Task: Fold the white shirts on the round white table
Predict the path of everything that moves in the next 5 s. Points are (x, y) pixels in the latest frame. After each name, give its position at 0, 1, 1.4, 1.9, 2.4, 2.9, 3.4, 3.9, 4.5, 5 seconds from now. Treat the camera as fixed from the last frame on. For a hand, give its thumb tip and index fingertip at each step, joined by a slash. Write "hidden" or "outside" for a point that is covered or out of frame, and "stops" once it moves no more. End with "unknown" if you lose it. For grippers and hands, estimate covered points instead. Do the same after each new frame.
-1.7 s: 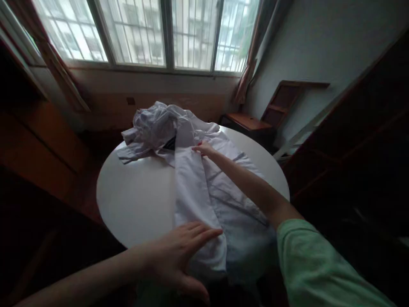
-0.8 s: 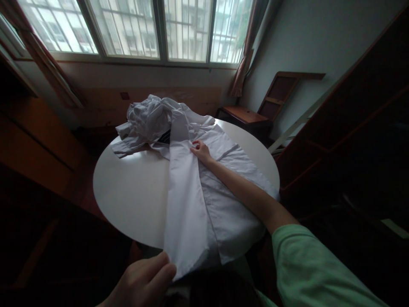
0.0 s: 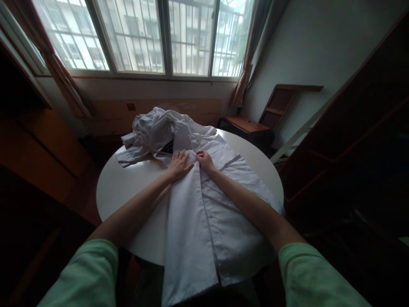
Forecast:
white long-sleeved shirt: (204, 192) (204, 190) (204, 193) (205, 192) (205, 192) (206, 192) (207, 190) (208, 187) (209, 185) (211, 185)
left hand: (193, 166)/(189, 155) (188, 164)/(188, 158) (189, 164)/(188, 158) (189, 164)/(188, 157) (188, 163)/(187, 158) (187, 162)/(184, 157) (197, 174)/(193, 165) (207, 210)/(213, 213) (211, 211)/(219, 210) (213, 212)/(217, 189)
right hand: (196, 157)/(195, 155) (186, 225)/(178, 206) (216, 280)/(201, 268) (218, 283)/(207, 279) (226, 288)/(215, 279) (236, 290)/(223, 282) (222, 201)/(214, 198) (197, 163)/(199, 165) (199, 163)/(200, 165) (182, 166)/(181, 157)

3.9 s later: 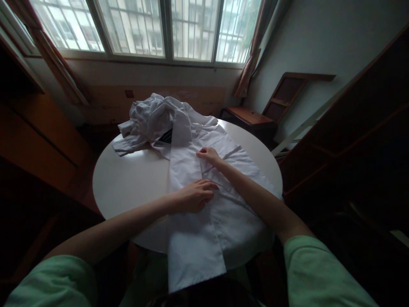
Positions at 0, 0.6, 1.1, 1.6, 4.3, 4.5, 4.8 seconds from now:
white long-sleeved shirt: (206, 177) (207, 176) (210, 176) (203, 169) (206, 183) stops
left hand: (204, 200)/(211, 204) (208, 201)/(217, 201) (210, 202)/(215, 180) (218, 205)/(215, 182) unknown
right hand: (196, 154)/(198, 156) (198, 153)/(199, 156) (181, 156)/(180, 147) (178, 126)/(179, 122) (214, 154)/(214, 152) (208, 158)/(205, 156) (232, 178)/(235, 175)

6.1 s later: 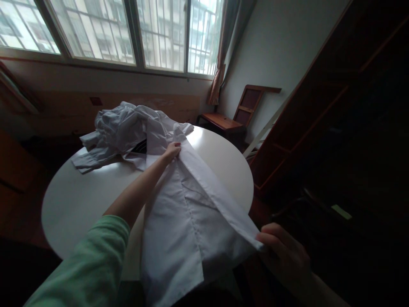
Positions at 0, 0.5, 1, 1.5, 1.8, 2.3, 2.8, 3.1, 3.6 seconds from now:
white long-sleeved shirt: (184, 189) (183, 189) (183, 190) (183, 190) (182, 191) (181, 192) (181, 191) (179, 190) (167, 195)
left hand: (181, 151)/(182, 145) (180, 150)/(178, 140) (178, 149)/(176, 140) (178, 148)/(176, 140) (177, 147)/(176, 139) (174, 146)/(175, 140) (171, 147)/(172, 142) (174, 150)/(177, 146) (172, 157)/(177, 155)
right hand: (256, 238)/(253, 240) (255, 241)/(260, 249) (247, 246)/(262, 260) (250, 250)/(245, 253) (241, 260)/(239, 264) (213, 265)/(204, 263) (209, 274)/(204, 272) (207, 280)/(206, 282) (167, 227)/(164, 228)

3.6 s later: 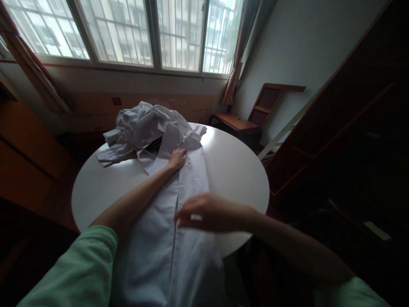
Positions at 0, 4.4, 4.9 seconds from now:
white long-sleeved shirt: (178, 193) (187, 173) (188, 173)
left hand: (184, 156)/(189, 154) (103, 205)/(99, 202) (95, 199)/(99, 194)
right hand: (181, 225)/(178, 224) (274, 182)/(275, 183) (278, 183)/(278, 184)

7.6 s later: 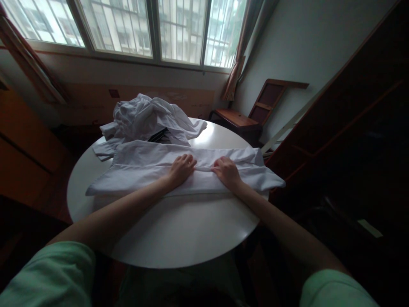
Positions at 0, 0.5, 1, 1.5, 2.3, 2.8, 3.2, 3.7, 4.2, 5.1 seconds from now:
white long-sleeved shirt: (195, 172) (195, 172) (190, 172) (188, 169) (185, 173) (186, 168) (184, 169) (186, 173) stops
left hand: (193, 169)/(194, 167) (194, 182)/(194, 169) (142, 172)/(144, 163) (189, 180)/(190, 168) (141, 178)/(136, 174) (133, 205)/(125, 206) (124, 196)/(116, 198) (128, 169)/(124, 169) (176, 160)/(179, 153) (162, 155)/(160, 149)
right hand: (214, 169)/(213, 169) (219, 185)/(217, 172) (261, 173)/(269, 167) (188, 175)/(185, 164) (197, 172)/(194, 169) (168, 194)/(164, 193) (169, 185)/(172, 187) (195, 167)/(197, 167) (181, 163)/(180, 155) (244, 156)/(249, 153)

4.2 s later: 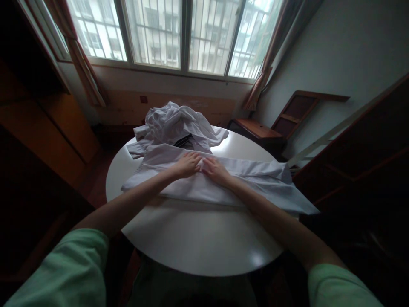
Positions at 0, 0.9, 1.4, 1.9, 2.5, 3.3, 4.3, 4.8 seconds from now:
white long-sleeved shirt: (208, 179) (204, 179) (204, 180) (195, 188) (193, 188) stops
left hand: (199, 166)/(202, 159) (185, 159)/(183, 153) (184, 149)/(177, 152) unknown
right hand: (203, 169)/(202, 161) (269, 171)/(273, 167) (277, 171)/(282, 170) (273, 179)/(273, 177) (270, 176)/(264, 173) (272, 176)/(269, 176) (269, 184)/(272, 188) (268, 185)/(271, 189)

